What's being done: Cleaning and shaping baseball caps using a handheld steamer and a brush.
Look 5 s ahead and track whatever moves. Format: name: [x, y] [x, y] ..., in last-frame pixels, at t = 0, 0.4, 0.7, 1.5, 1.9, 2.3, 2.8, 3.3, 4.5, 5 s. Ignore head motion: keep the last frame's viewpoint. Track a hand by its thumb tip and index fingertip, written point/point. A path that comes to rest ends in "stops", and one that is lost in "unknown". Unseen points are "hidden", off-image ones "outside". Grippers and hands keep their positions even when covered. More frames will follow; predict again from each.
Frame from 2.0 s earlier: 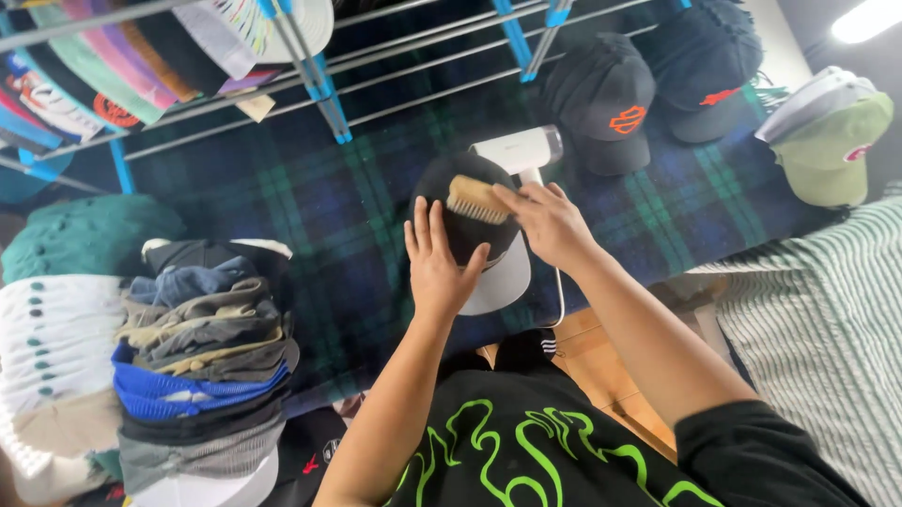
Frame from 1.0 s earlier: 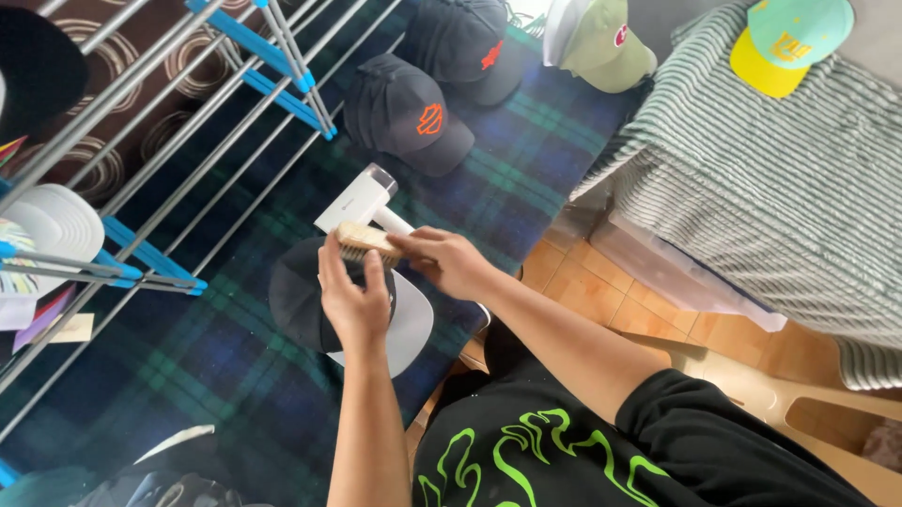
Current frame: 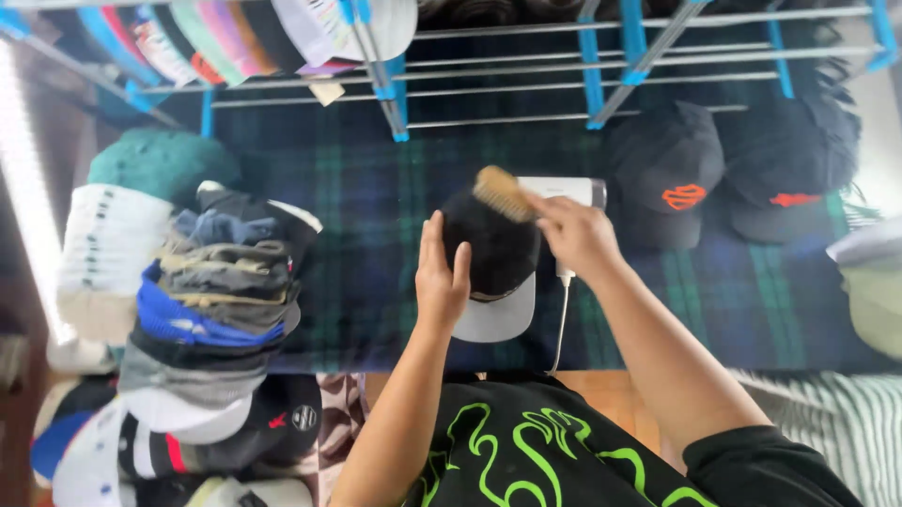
wooden bristle brush: [506, 194] [538, 164] [487, 194] [436, 196] [428, 262] [429, 289] [452, 181] [547, 198] [505, 258] [559, 266]
left hand: [465, 245]/[438, 215] [452, 243]/[428, 225] [455, 254]/[428, 239] [464, 295]/[431, 292] [457, 317]/[422, 313] [456, 321]/[440, 305] [455, 328]/[453, 325] [461, 330]/[458, 328] [467, 330]/[454, 326] [461, 325]/[453, 319]
right hand: [539, 222]/[526, 202] [576, 189]/[553, 165] [541, 196]/[515, 192] [477, 172]/[453, 191] [439, 231]/[439, 237] [424, 258]/[431, 258] [485, 142]/[461, 165] [579, 221]/[560, 206] [529, 310]/[523, 288] [556, 318]/[562, 294]

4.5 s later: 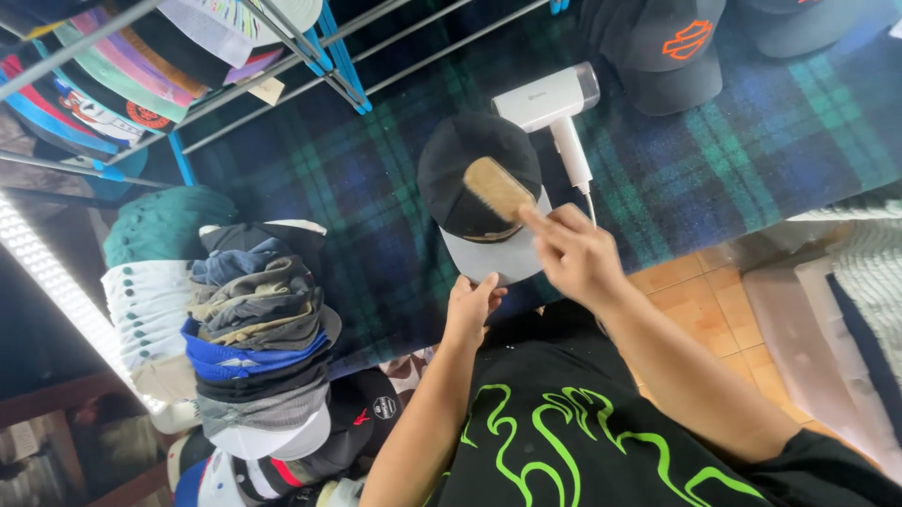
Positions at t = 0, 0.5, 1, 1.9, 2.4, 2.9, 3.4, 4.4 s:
wooden bristle brush: [499, 189] [563, 175] [559, 220] [564, 276] [539, 270] [502, 277] [449, 253] [558, 174]
left hand: [494, 276]/[483, 277] [488, 273]/[480, 270] [456, 255]/[465, 259] [436, 259]/[466, 255] [431, 254]/[463, 249] [434, 262]/[468, 255] [427, 273]/[467, 258] [451, 260]/[477, 259]
right hand: [544, 232]/[528, 212] [580, 230]/[577, 202] [587, 272]/[577, 248] [605, 305]/[589, 286] [577, 300]/[569, 290] [557, 292]/[533, 285] [498, 276]/[470, 262] [572, 225]/[579, 192]

